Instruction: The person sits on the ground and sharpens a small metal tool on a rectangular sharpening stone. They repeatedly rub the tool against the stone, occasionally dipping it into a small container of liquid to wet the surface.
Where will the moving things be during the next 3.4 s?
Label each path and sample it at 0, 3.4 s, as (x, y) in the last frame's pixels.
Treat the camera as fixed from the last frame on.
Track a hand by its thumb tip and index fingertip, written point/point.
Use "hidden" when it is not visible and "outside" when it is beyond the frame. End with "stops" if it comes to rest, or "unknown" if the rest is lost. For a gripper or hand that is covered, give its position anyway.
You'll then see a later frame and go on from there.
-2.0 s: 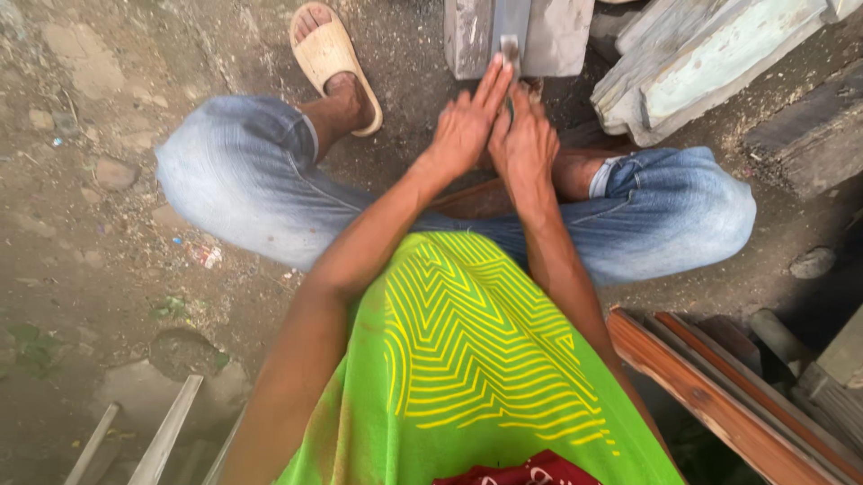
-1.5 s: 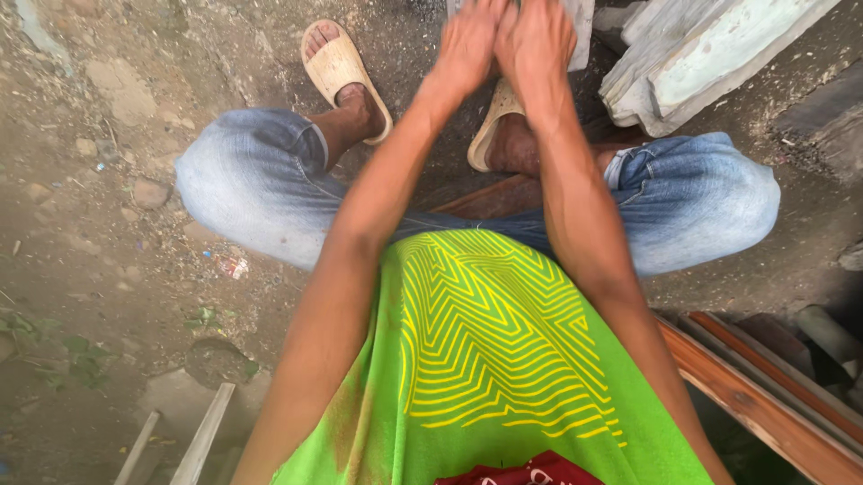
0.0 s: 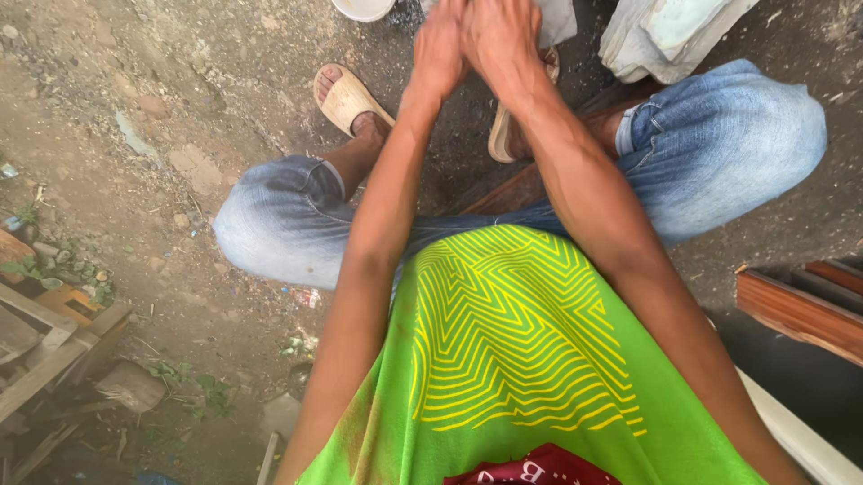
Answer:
left hand: (472, 36)/(465, 4) (486, 65)/(477, 24)

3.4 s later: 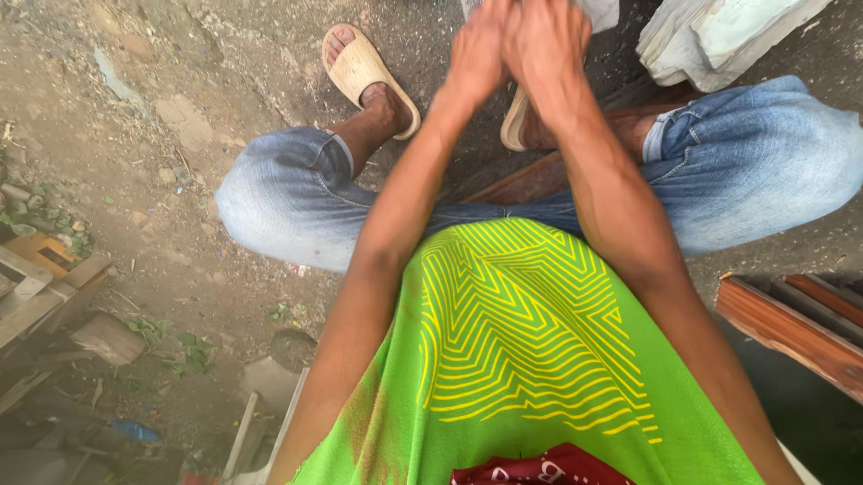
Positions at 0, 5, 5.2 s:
right hand: (519, 8)/outside (520, 35)/(528, 8) unknown

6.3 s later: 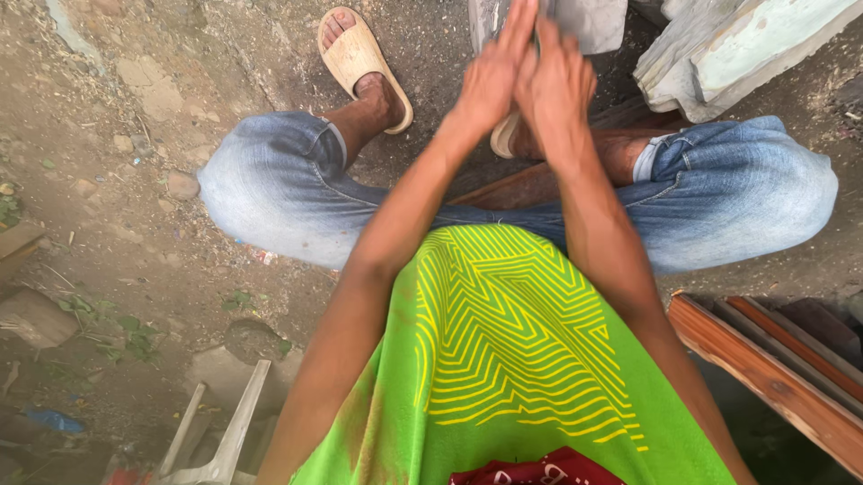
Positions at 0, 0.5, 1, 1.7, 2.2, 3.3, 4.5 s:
small metal chisel with green handle: (534, 32) (534, 59) outside outside outside (530, 43) (523, 63)
left hand: (521, 66)/(526, 16) (521, 89)/(527, 27) (527, 10)/outside (535, 43)/outside (535, 12)/outside (520, 90)/(527, 12) (523, 91)/(523, 30)
right hand: (532, 49)/(540, 31) (530, 79)/(542, 47) outside (528, 21)/outside outside (523, 70)/(537, 38) (519, 90)/(531, 58)

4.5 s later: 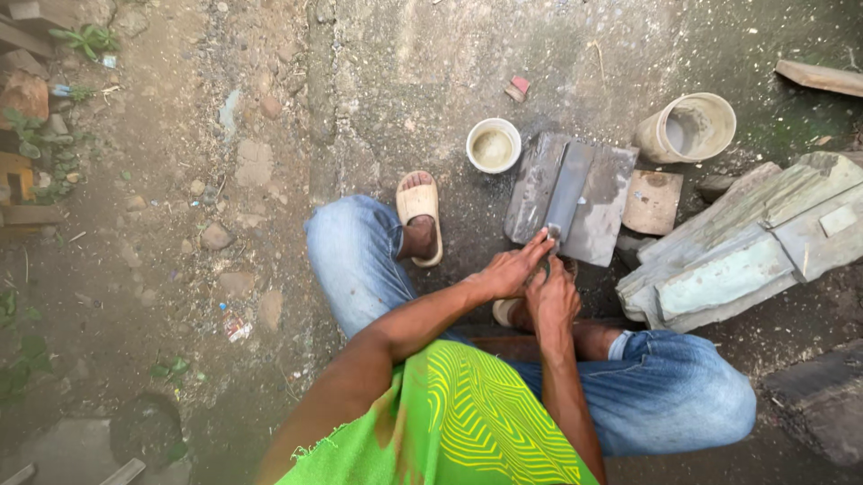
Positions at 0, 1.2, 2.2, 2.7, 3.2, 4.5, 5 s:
small metal chisel with green handle: (547, 255) (553, 246) (565, 203) (549, 257) (546, 259) (567, 218) (560, 214)
left hand: (541, 274)/(552, 237) (541, 261)/(555, 226) (557, 225)/(566, 189) (540, 274)/(552, 238) (534, 276)/(551, 240) (566, 188)/(574, 150) (557, 189)/(564, 156)
right hand: (542, 268)/(554, 253) (546, 258)/(559, 243) (556, 219)/(568, 205) (543, 271)/(553, 257) (538, 274)/(550, 259) (583, 235)/(564, 225) (564, 232)/(553, 225)

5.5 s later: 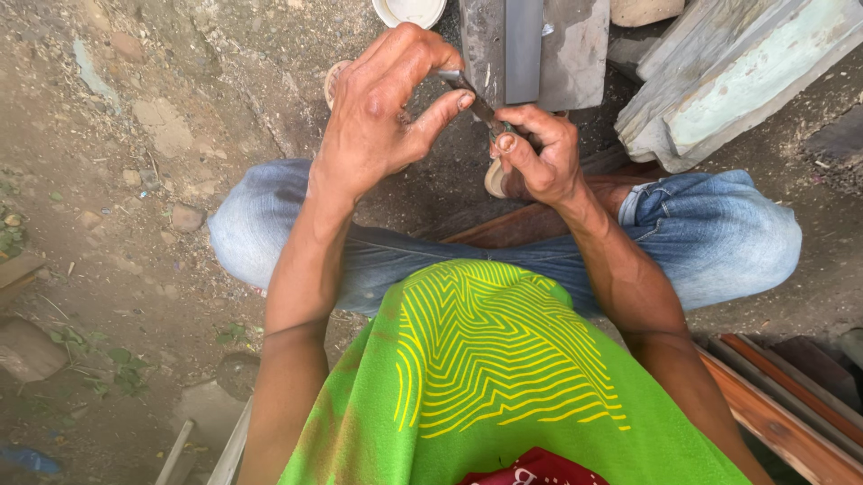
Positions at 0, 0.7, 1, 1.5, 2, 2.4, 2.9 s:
left hand: (468, 99)/(450, 64) (455, 104)/(451, 69) (457, 100)/(445, 67) (459, 106)/(453, 64) (459, 108)/(461, 63) (452, 116)/(445, 80) (453, 90)/(449, 55)
right hand: (503, 137)/(494, 117) (493, 139)/(487, 116) (494, 138)/(488, 114) (496, 139)/(489, 115) (496, 141)/(487, 117) (499, 144)/(489, 123) (499, 120)/(489, 98)

